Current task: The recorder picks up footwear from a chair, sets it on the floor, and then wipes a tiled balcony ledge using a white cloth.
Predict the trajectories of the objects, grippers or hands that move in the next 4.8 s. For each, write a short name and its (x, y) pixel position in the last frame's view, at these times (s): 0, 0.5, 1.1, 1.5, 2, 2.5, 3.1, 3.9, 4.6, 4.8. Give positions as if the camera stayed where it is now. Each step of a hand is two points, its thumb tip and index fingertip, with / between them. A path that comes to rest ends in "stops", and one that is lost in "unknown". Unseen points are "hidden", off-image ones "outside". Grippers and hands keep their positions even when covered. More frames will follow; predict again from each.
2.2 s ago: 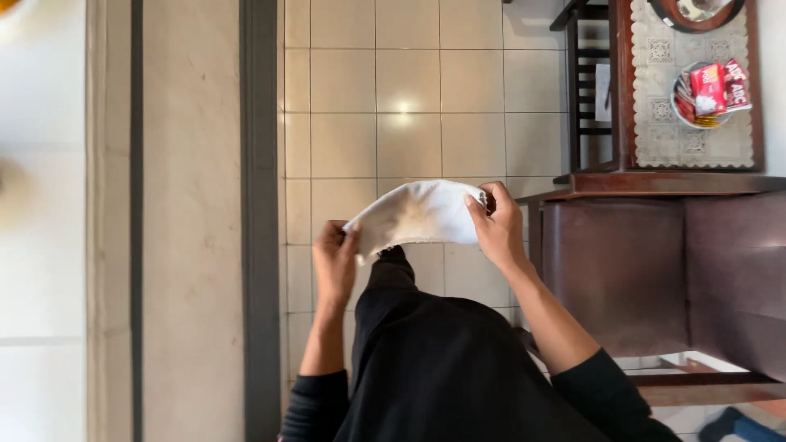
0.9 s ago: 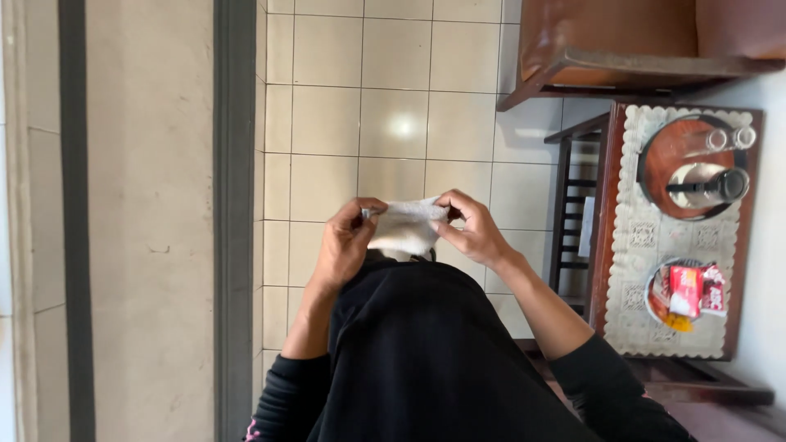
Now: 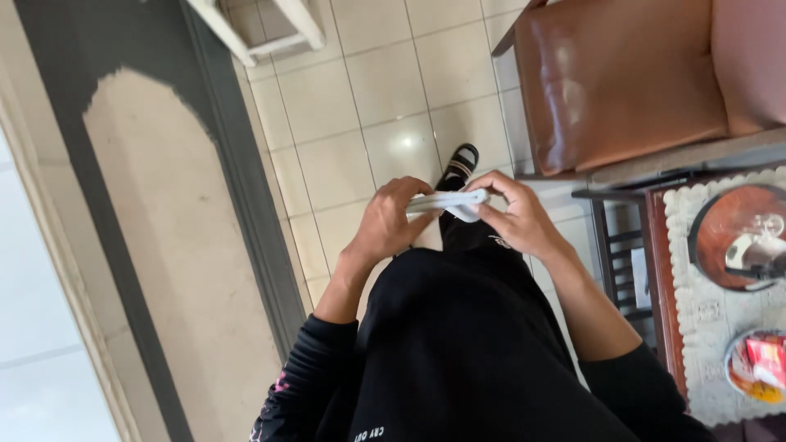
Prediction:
white cloth: (447, 201) outside outside outside outside outside outside outside outside outside
left hand: (435, 212)/(430, 194) outside outside outside outside outside outside outside outside outside
right hand: (467, 206)/(467, 195) outside outside outside outside outside outside outside outside outside

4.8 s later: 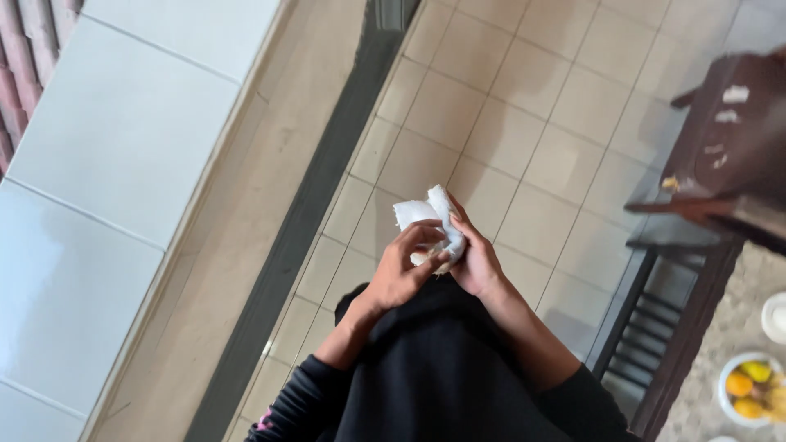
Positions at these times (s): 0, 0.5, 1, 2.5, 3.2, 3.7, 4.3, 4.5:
white cloth: (430, 223) (391, 67) outside outside outside outside outside outside
left hand: (444, 256)/(442, 238) (365, 67)/(359, 60) outside outside outside outside outside outside
right hand: (457, 215)/(443, 191) (417, 67)/(402, 70) outside outside outside outside outside outside

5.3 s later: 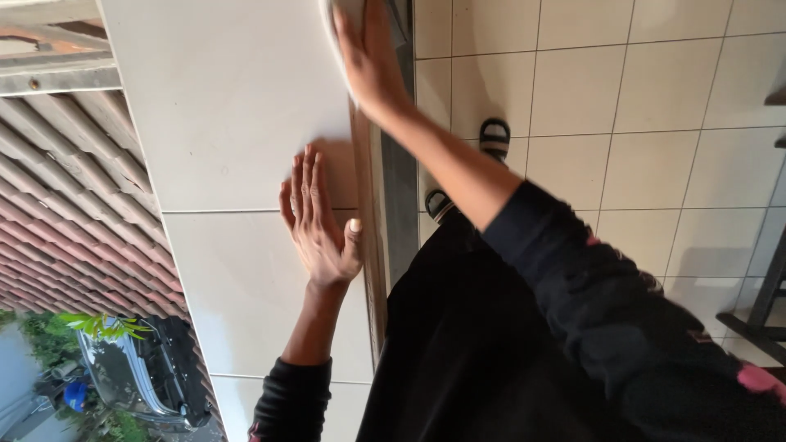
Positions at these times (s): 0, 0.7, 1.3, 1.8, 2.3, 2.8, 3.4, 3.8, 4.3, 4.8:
white cloth: (344, 25) (329, 86) (308, 170) (333, 322) (231, 229) (224, 321) (333, 315) (333, 196) (375, 345) (364, 256)
left hand: (353, 216)/(315, 155) (328, 297)/(297, 266) (374, 239)/(313, 209) (409, 394)/(350, 362) (297, 294)/(240, 251) (315, 361)/(250, 342) (381, 414)/(329, 351) (372, 292)/(323, 224) (408, 418)/(363, 365) (400, 314)/(347, 250)
right hand: (340, 17)/outside (317, 93)/(321, 45) (326, 206)/(289, 188) (353, 344)/(321, 331) (246, 260)/(210, 223) (236, 347)/(203, 337) (336, 359)/(307, 339) (339, 222)/(322, 196) (370, 380)/(379, 360) (353, 266)/(346, 233)

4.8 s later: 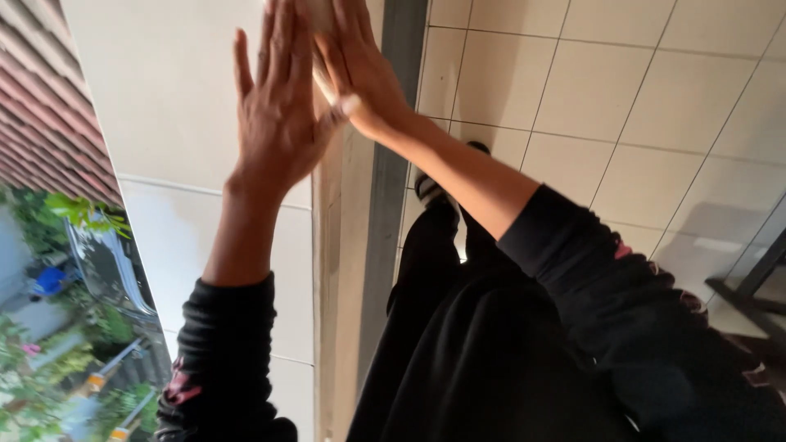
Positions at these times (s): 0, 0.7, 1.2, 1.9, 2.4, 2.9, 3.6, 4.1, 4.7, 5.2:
white cloth: (317, 25) (290, 107) (266, 266) (231, 260) (151, 254) (173, 266) (288, 297) (308, 240) (330, 148) (324, 293)
left hand: (353, 104)/(294, 9) (349, 206)/(288, 134) (311, 349)/(270, 296) (238, 327)/(176, 297) (258, 317)/(184, 293) (246, 332)/(181, 293) (276, 348)/(219, 286) (320, 366)/(280, 293) (313, 356)/(273, 292) (303, 364)/(271, 295)
right hand: (305, 54)/outside (307, 139)/(290, 98) (272, 306)/(244, 274) (265, 294)/(216, 276) (182, 283)/(140, 273) (209, 295)/(160, 266) (292, 330)/(267, 300) (307, 258)/(327, 228) (322, 136)/(338, 116) (300, 326)/(336, 272)

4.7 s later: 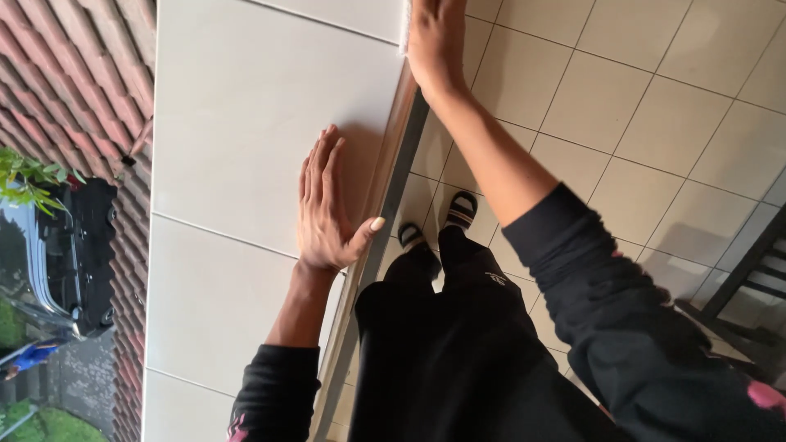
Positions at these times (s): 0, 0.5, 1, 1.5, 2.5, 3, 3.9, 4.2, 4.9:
white cloth: (411, 18) (384, 170) (366, 151) (353, 116) (283, 246) (241, 136) (236, 111) (311, 300) (323, 302)
left hand: (383, 215)/(338, 138) (371, 222)/(332, 146) (341, 217)/(305, 180) (329, 354)/(288, 327) (308, 352)/(274, 272) (282, 237)/(233, 160) (293, 215)/(231, 140) (346, 413)/(309, 329) (343, 425)/(320, 330)
right hand: outside (345, 209)/(402, 148) (351, 184)/(369, 133) (353, 132)/(353, 84) (299, 270)/(279, 234) (260, 160)/(230, 124) (253, 138)/(220, 96) (311, 338)/(293, 304) (320, 337)/(330, 307)

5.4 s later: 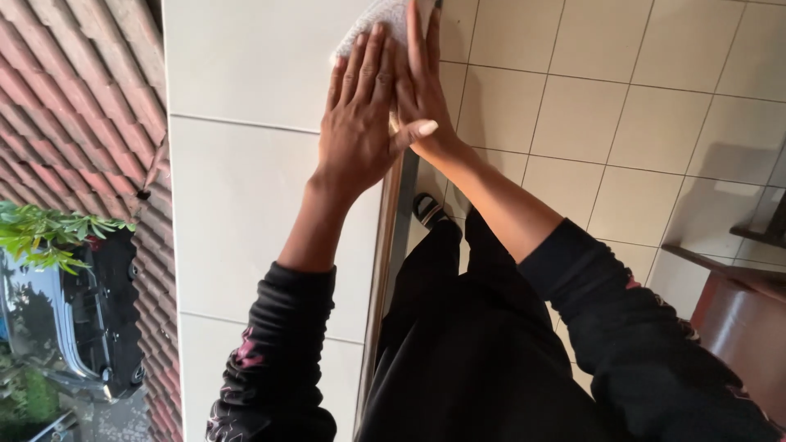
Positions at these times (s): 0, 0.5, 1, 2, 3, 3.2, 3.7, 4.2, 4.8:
white cloth: (383, 31) (373, 175) (360, 308) (317, 234) (239, 183) (228, 315) (233, 174) (310, 210) (357, 295)
left hand: (432, 128)/(384, 42) (414, 272)/(372, 195) (427, 396)/(361, 326) (382, 323)/(319, 251) (293, 267)/(234, 204) (307, 373)/(234, 336) (280, 243)/(222, 187) (365, 306)/(301, 236) (388, 407)/(352, 317)
right hand: (385, 71)/(415, 16) (369, 223)/(400, 168) (370, 339)/(361, 302) (336, 258)/(313, 221) (260, 203)/(222, 172) (240, 343)/(210, 329) (254, 201)/(213, 168) (326, 244)/(294, 218) (357, 340)/(356, 303)

